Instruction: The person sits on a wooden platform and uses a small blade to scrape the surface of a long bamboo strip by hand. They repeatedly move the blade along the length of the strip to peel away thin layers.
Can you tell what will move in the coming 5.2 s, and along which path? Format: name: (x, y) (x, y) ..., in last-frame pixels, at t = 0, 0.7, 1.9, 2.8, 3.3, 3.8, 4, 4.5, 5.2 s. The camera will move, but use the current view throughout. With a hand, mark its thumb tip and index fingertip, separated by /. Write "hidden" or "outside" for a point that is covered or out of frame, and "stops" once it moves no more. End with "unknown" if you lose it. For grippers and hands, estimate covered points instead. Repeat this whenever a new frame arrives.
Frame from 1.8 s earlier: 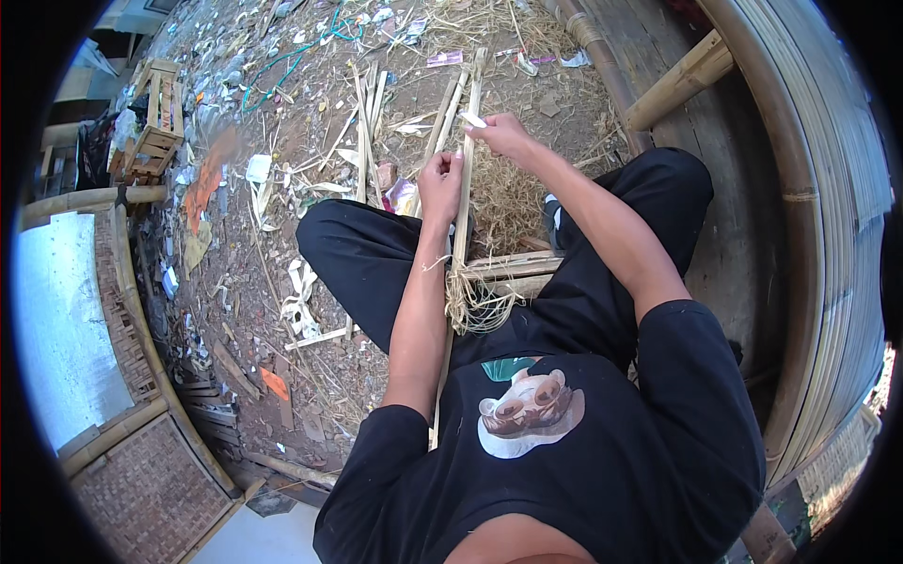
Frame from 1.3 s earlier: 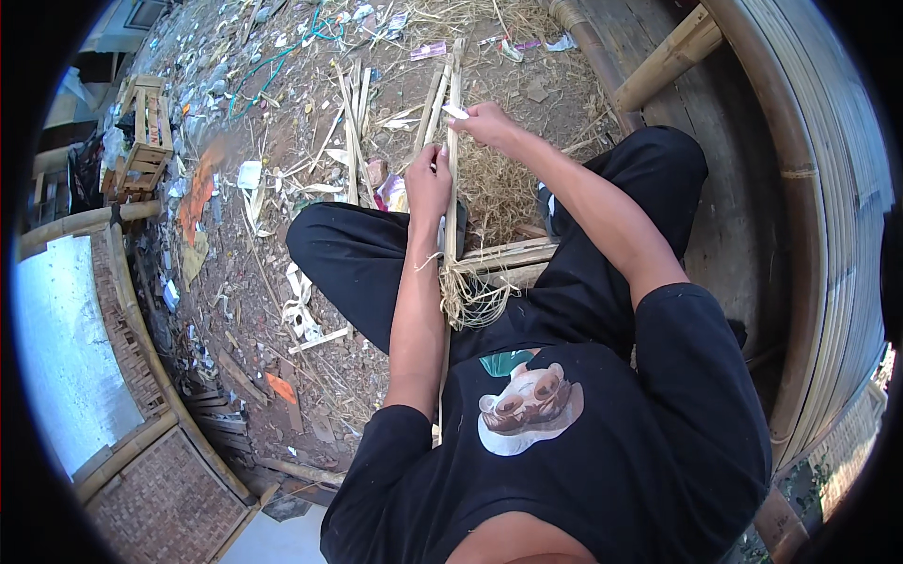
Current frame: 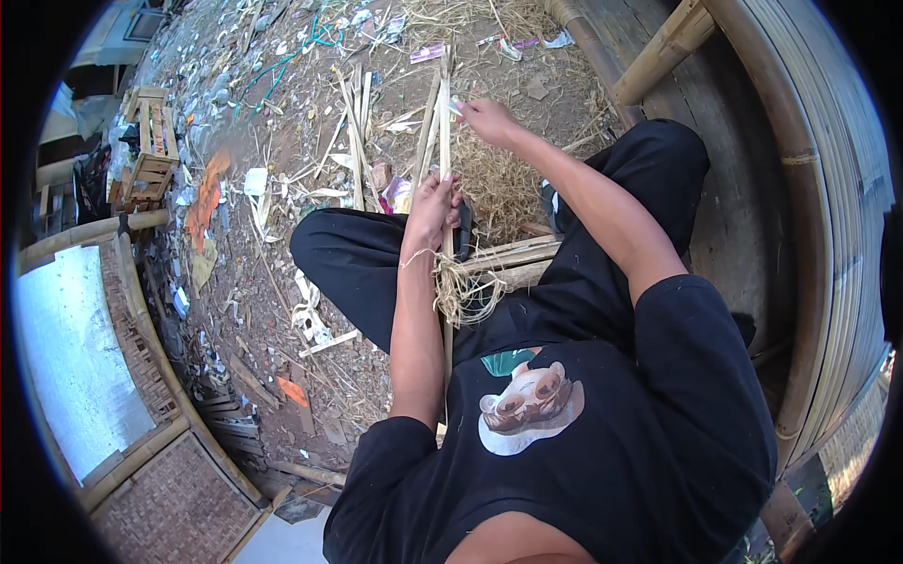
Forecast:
long bamboo strip: (446, 169) (462, 163) (458, 163) (465, 165) (465, 169) (457, 168) (455, 168) (450, 174) (458, 172)
small blade: (456, 107) (461, 79) (451, 129) (460, 96) (460, 107) (453, 131) (452, 132) (445, 132) (454, 97)
left hand: (452, 171)/(461, 178) (458, 177)/(472, 168) (459, 175)/(454, 155) (466, 182)/(474, 173) (467, 181)/(479, 172) (461, 179)/(471, 169) (459, 178)/(470, 168) (437, 165)/(464, 176) (453, 191)/(469, 200)
right hand: (456, 106)/(461, 119) (467, 79)/(455, 68) (457, 134)/(442, 130) (468, 102)/(449, 90) (468, 112)/(450, 102) (463, 127)/(443, 117) (465, 136)/(443, 127) (448, 132)/(435, 127) (455, 100)/(447, 91)

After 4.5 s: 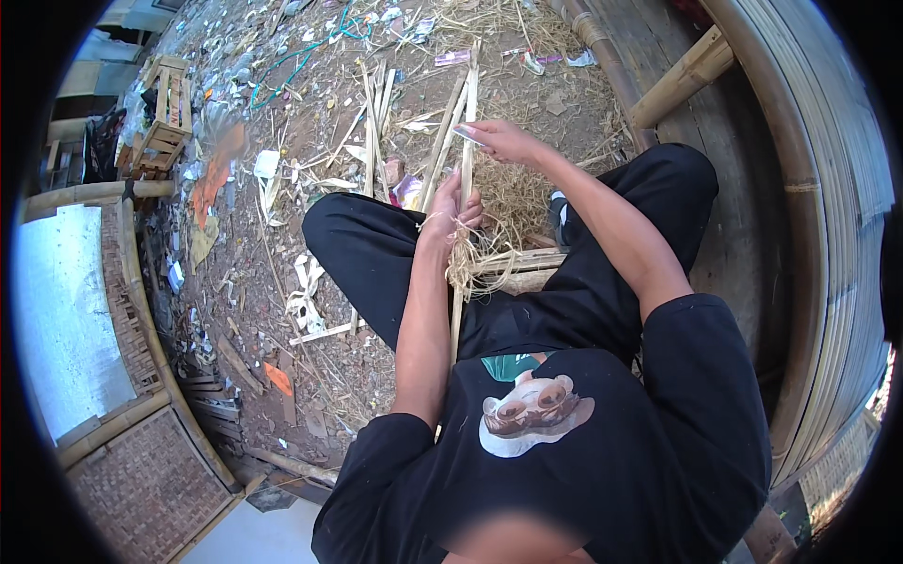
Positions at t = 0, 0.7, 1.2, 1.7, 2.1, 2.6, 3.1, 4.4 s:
small blade: (466, 134) (478, 101) (471, 112) (472, 129) (477, 118) (464, 136) (472, 136) (479, 126)
left hand: (455, 164)/(480, 178) (468, 191)/(483, 202) (469, 194)/(479, 208) (470, 194)/(480, 206) (466, 188)/(476, 201) (464, 188)/(477, 200) (471, 189)/(481, 198) (476, 188)/(485, 198)
right hand: (469, 134)/(456, 128) (479, 105)/(471, 95) (478, 115)/(473, 102) (477, 128)/(470, 122) (482, 119)/(474, 110) (474, 140)/(463, 125) (473, 138)/(469, 131) (485, 128)/(477, 121)

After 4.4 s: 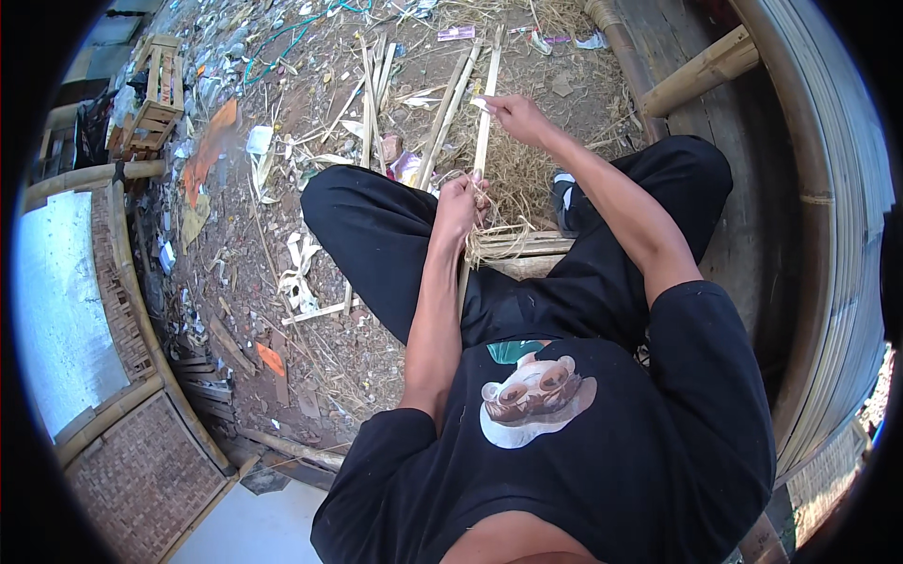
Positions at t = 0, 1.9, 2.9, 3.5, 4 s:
small blade: (481, 104) (458, 131) (498, 90) (474, 103) (479, 106)
left hand: (477, 169)/(486, 180) (483, 170)/(479, 178) (480, 187)/(489, 201) (467, 179)/(481, 184) (474, 176)/(483, 192)
right hand: (488, 107)/(479, 99) (470, 132)/(462, 121) (487, 96)/(498, 110) (484, 101)/(472, 90) (488, 108)/(475, 98)

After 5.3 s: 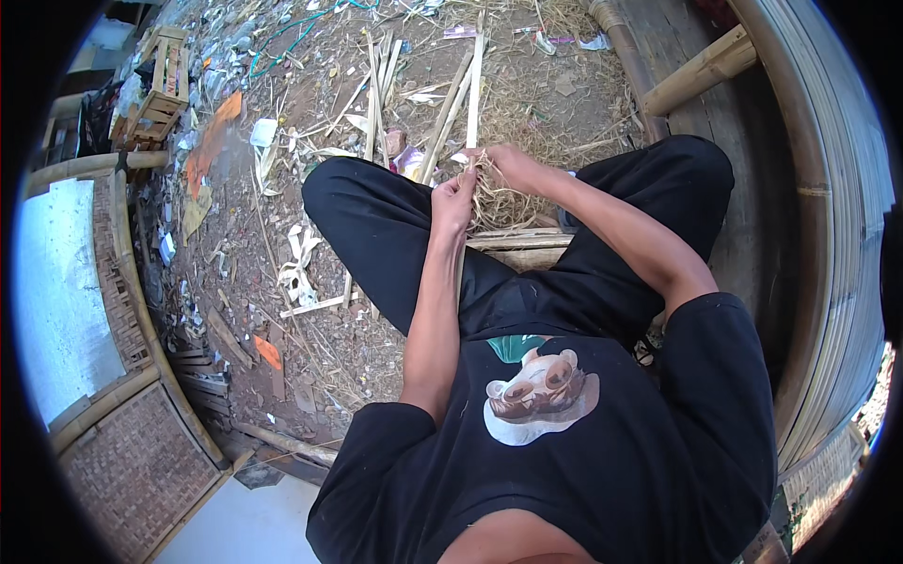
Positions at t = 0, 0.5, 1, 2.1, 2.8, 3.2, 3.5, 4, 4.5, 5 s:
long bamboo strip: (473, 138) (469, 135) (485, 153) stops
small blade: (461, 158) (464, 156) (495, 102) (487, 85) (477, 109) (483, 110) (478, 128) stops
left hand: (474, 162)/(483, 180) (459, 154)/(479, 173) (456, 148)/(485, 172) (485, 163)/(493, 173) (482, 164)/(487, 174) (481, 163)/(488, 173) (479, 162)/(482, 171) (489, 168)/(483, 173) stops
right hand: (493, 165)/(461, 144) (474, 156)/(462, 152) (488, 97)/(500, 110) (500, 87)/(489, 78) (492, 107)/(483, 100) (491, 113)/(481, 104) (486, 126)/(474, 116) (488, 129)/(476, 118) (494, 130)/(471, 118) (477, 131)/(475, 119)

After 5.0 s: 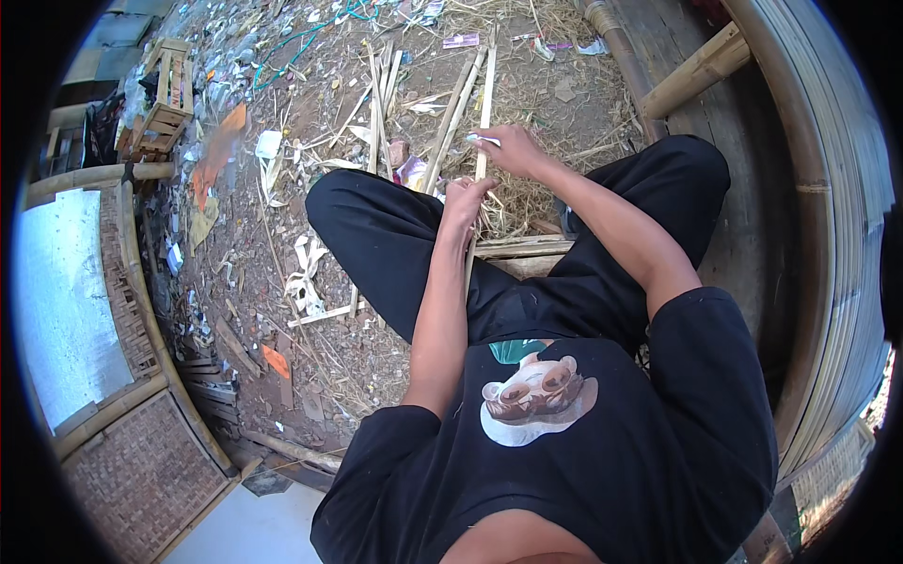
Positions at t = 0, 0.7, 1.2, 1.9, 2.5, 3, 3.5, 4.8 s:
long bamboo strip: (481, 166) (474, 166) (478, 157) (484, 163) (480, 167) (482, 171) (479, 177) (472, 150)
small blade: (478, 140) (467, 134) (507, 117) (481, 95) (470, 126) (474, 138) (472, 161) (451, 189)
left hand: (495, 178)/(484, 187) (488, 183)/(483, 180) (484, 168)/(490, 180) (493, 183)/(479, 179) (488, 184)/(479, 184) (490, 187)/(478, 183) (487, 187)/(477, 195) (485, 200)/(473, 210)
right hand: (476, 142)/(474, 130) (476, 134)/(470, 128) (511, 131)/(510, 119) (488, 94)/(478, 86) (482, 117)/(473, 113) (486, 134)/(473, 126) (484, 158)/(469, 151) (461, 186)/(450, 174)

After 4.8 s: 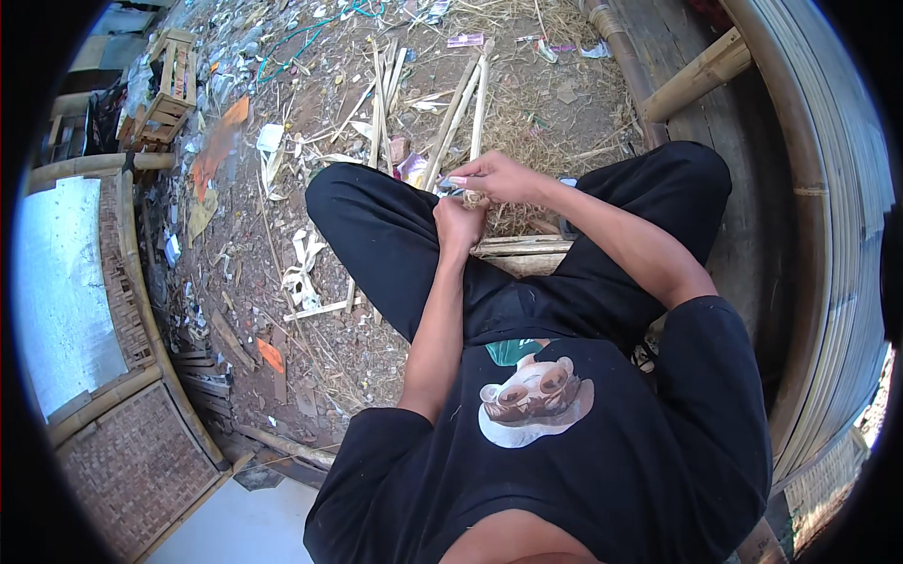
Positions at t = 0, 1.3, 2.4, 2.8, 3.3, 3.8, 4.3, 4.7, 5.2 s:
long bamboo strip: (476, 147) (489, 170) (477, 177) (479, 183) (482, 151) (476, 171) (471, 165) (473, 170) (474, 181)
small blade: (453, 183) (482, 122) (473, 157) (475, 152) (468, 172) (470, 201) (516, 144) (502, 88) (488, 100)
left hand: (486, 196)/(474, 206) (497, 177)/(488, 189) (492, 178)/(479, 192) (494, 198)/(477, 204) (492, 198)/(480, 206) (480, 199)/(477, 206) (470, 173)/(488, 184) (484, 186)/(489, 191) (480, 163)/(484, 165)
right hand: (463, 181)/(453, 168) (491, 124)/(477, 116) (475, 159)/(471, 144) (473, 153)/(472, 148) (480, 169)/(472, 168) (473, 199)/(468, 195) (508, 169)/(510, 147) (494, 95)/(512, 99) (476, 101)/(487, 116)

